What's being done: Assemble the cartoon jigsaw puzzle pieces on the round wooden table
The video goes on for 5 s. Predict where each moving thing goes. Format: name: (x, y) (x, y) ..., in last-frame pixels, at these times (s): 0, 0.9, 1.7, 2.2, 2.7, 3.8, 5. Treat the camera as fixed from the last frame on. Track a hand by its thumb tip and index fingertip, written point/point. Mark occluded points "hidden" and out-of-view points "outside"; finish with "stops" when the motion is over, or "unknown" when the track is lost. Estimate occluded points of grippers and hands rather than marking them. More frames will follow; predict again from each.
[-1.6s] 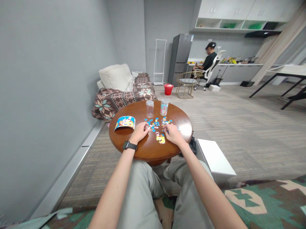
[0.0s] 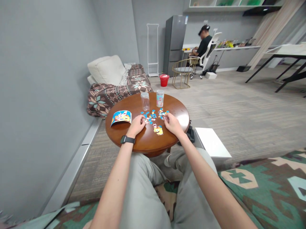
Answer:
left hand: (143, 123)/(145, 120) (144, 122)/(145, 120) (144, 123)/(146, 120) (141, 122)/(143, 119) (140, 123)/(144, 120) (140, 123)/(145, 120) (149, 114)/(151, 115)

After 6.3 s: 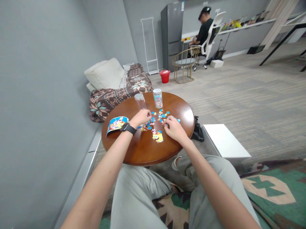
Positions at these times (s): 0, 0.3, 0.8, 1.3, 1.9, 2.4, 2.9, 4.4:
left hand: (150, 117)/(151, 118) (157, 115)/(154, 115) (152, 115)/(152, 114) (150, 139)/(151, 135) (150, 143)/(155, 140) (151, 143)/(154, 140) (154, 143)/(156, 140) (155, 147)/(159, 144)
right hand: (166, 125)/(162, 127) (166, 125)/(162, 126) (166, 125)/(162, 126) (163, 126)/(160, 128) (164, 128)/(160, 130) (161, 130)/(157, 130) stops

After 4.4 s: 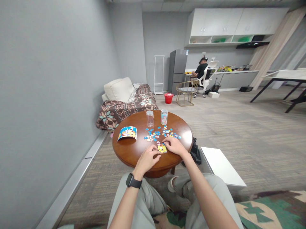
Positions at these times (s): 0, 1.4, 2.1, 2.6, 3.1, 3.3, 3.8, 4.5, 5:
right hand: (165, 143)/(162, 143) (166, 142)/(163, 144) (166, 142)/(163, 145) (167, 142)/(164, 145) (174, 138)/(174, 134) (169, 138)/(167, 134) (168, 138)/(166, 136) (167, 140)/(166, 139) (167, 140)/(166, 139)

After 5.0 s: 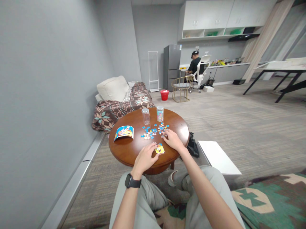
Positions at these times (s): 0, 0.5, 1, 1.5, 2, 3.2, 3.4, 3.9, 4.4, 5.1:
left hand: (158, 154)/(159, 147) (158, 154)/(159, 147) (158, 154)/(159, 147) (158, 154)/(159, 147) (158, 154)/(158, 144) (151, 145)/(146, 139) (149, 143)/(143, 137) (150, 129)/(147, 126) (157, 136)/(156, 129) (154, 133)/(154, 129)
right hand: (164, 137)/(163, 136) (163, 137)/(162, 136) (164, 138)/(163, 138) (167, 138)/(164, 138) (165, 138)/(164, 137) (167, 134)/(166, 132) (165, 134)/(168, 129) (161, 135)/(160, 130) (157, 132)/(156, 125) (155, 133)/(154, 128)

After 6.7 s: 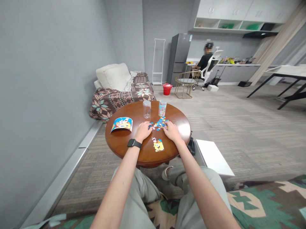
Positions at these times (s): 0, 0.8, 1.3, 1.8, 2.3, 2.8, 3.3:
right hand: (164, 127)/(163, 124) (165, 127)/(164, 126) (167, 128)/(165, 126) (163, 128)/(161, 128) (163, 128)/(160, 129) (163, 129)/(159, 130) (164, 128)/(158, 124)

